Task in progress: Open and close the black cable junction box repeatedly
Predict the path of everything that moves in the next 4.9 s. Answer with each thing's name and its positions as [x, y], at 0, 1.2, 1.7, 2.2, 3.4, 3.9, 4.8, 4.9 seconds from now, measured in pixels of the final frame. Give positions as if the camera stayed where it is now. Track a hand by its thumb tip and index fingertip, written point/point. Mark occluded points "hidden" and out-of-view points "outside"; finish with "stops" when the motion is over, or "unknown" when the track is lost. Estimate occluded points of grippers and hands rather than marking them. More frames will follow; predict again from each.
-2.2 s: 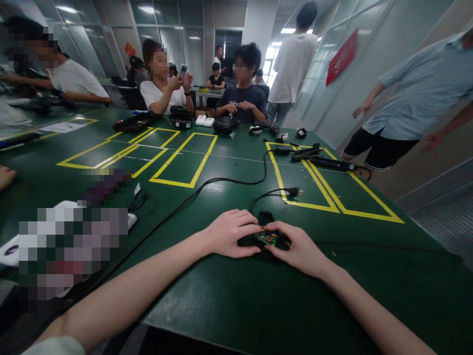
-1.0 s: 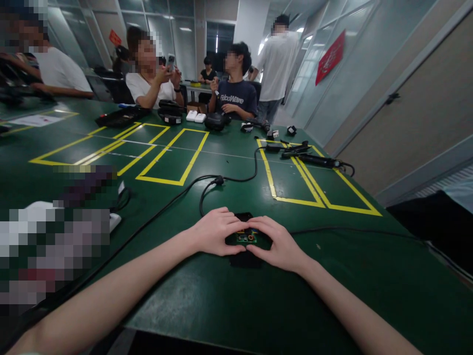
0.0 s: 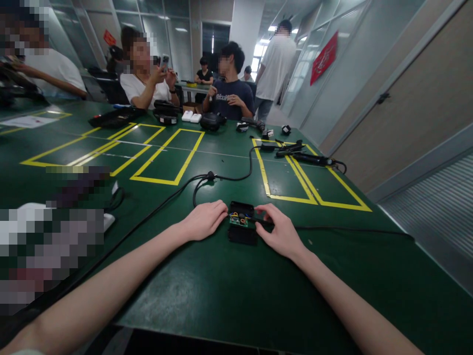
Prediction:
black power cord with inline circuit board: [240, 220] [240, 230] [240, 230] [241, 232] hidden hidden hidden hidden
black junction box lid: [242, 208] [242, 208] [242, 208] [242, 216] [235, 225] [237, 227] [235, 228] [233, 226]
black junction box base: [242, 236] [242, 236] [240, 235] [241, 237] [234, 233] [236, 234] [234, 235] [233, 232]
left hand: [226, 214]/[225, 218] [227, 221]/[221, 228] [226, 221]/[233, 211] [234, 227]/[236, 222] [234, 235]/[238, 221] [236, 237]/[230, 228] [237, 241]/[229, 229] [237, 237]/[229, 226]
right hand: [258, 223]/[253, 215] [255, 226]/[258, 236] [254, 225]/[249, 217] [251, 223]/[248, 224] [245, 238]/[235, 221] [241, 235]/[238, 226] [243, 236]/[234, 225] [244, 233]/[235, 222]

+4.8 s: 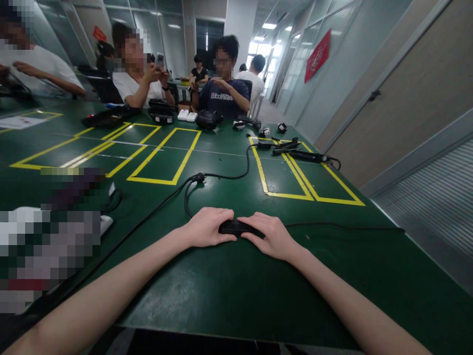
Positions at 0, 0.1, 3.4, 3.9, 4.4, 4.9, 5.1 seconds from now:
black power cord with inline circuit board: hidden hidden [326, 197] [259, 211] [233, 239] stops
black junction box lid: [234, 226] [233, 224] [331, 194] [262, 202] [236, 225] [236, 219] [235, 221]
black junction box base: [234, 233] [232, 230] [314, 198] [250, 217] [226, 257] [231, 232] [231, 232]
left hand: [236, 239]/[228, 227] [237, 235]/[228, 224] [229, 222]/[234, 223] [233, 225]/[239, 217] [237, 253]/[231, 233] [226, 253]/[235, 228] [232, 244]/[224, 231]
right hand: [242, 234]/[234, 223] [244, 231]/[234, 220] [321, 198]/[325, 199] [260, 220]/[258, 210] [240, 246]/[230, 236] [241, 242]/[232, 233] [238, 249]/[230, 234]

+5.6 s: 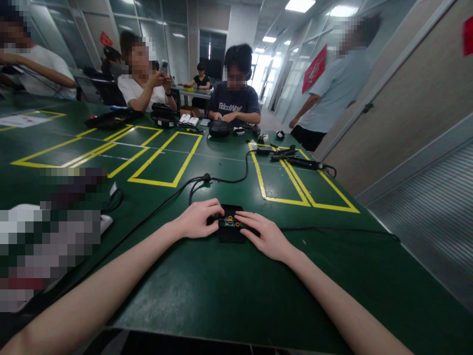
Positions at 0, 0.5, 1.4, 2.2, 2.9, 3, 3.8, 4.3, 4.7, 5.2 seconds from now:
black power cord with inline circuit board: [231, 222] [233, 219] [234, 228] [232, 224] [232, 224] [233, 224] [234, 232] [233, 235] hidden hidden
black junction box lid: [231, 210] [231, 210] [231, 210] [231, 210] [232, 209] [233, 209] [237, 219] [235, 226] stops
left hand: [216, 223]/[222, 220] [217, 215]/[217, 215] [221, 217]/[210, 227] [219, 219]/[212, 222] [220, 220]/[228, 215] [222, 221]/[228, 215] [224, 227]/[233, 219] [229, 241]/[232, 224] stops
right hand: [242, 232]/[231, 220] [249, 220]/[242, 214] [251, 222]/[247, 229] [249, 223]/[245, 225] [247, 228]/[247, 233] [247, 226]/[246, 231] [245, 222]/[246, 214] [246, 231]/[244, 229] [241, 236]/[245, 232] [241, 238]/[239, 228]

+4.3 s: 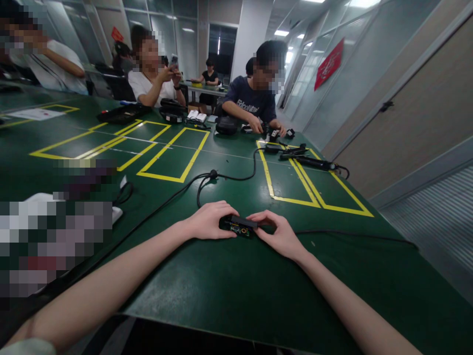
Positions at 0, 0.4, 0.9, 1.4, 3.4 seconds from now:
black junction box lid: [242, 222] [238, 222] [239, 223] [241, 229] [330, 179]
black junction box base: [239, 235] [237, 231] [239, 231] [240, 235] [330, 185]
left hand: [235, 237]/[238, 220] [236, 236]/[240, 217] [237, 237]/[241, 218] [241, 239]/[238, 226] [240, 224]/[250, 212]
right hand: [253, 228]/[251, 225] [248, 232]/[252, 229] [247, 235]/[245, 224] [245, 236]/[241, 229] [322, 187]/[325, 178]

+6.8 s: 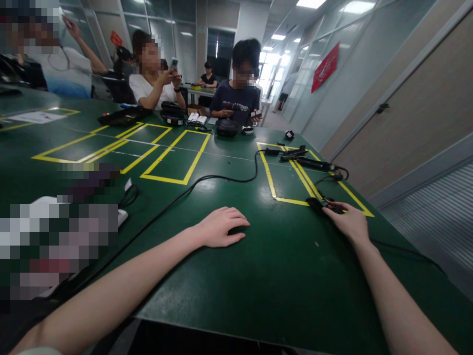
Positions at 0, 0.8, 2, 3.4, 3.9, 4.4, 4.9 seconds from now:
black power cord with inline circuit board: [332, 213] [250, 244] [247, 229] [247, 233] [247, 239] [246, 233] [246, 231]
black junction box lid: [337, 208] [252, 232] [252, 210] stops
black junction box base: [319, 209] [252, 232] stops
left hand: [244, 235]/[250, 227] [248, 266]/[242, 237] [237, 226]/[240, 222] [235, 219]/[222, 230] [237, 224]/[225, 233] [237, 217]/[225, 228] [238, 216]/[225, 228]

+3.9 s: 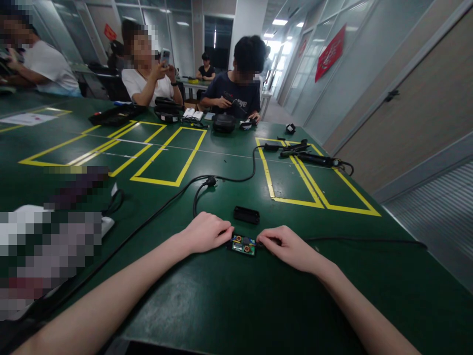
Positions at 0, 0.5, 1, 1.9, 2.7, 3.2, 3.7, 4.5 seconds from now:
black power cord with inline circuit board: [243, 245] [242, 238] [242, 236] [242, 237] [247, 240] [242, 237] stops
left hand: [232, 229]/[220, 239] [233, 221]/[220, 232] [233, 220]/[220, 233] [235, 218]/[221, 235] [237, 225]/[225, 235] [232, 223]/[222, 232] [233, 221]/[225, 226] [239, 244]/[241, 224]
right hand: [257, 238]/[259, 253] [258, 232]/[247, 233] [260, 230]/[249, 231] [259, 227]/[250, 229] [265, 237]/[266, 244] [260, 234]/[261, 242] [260, 231]/[258, 226] [255, 228]/[244, 209]

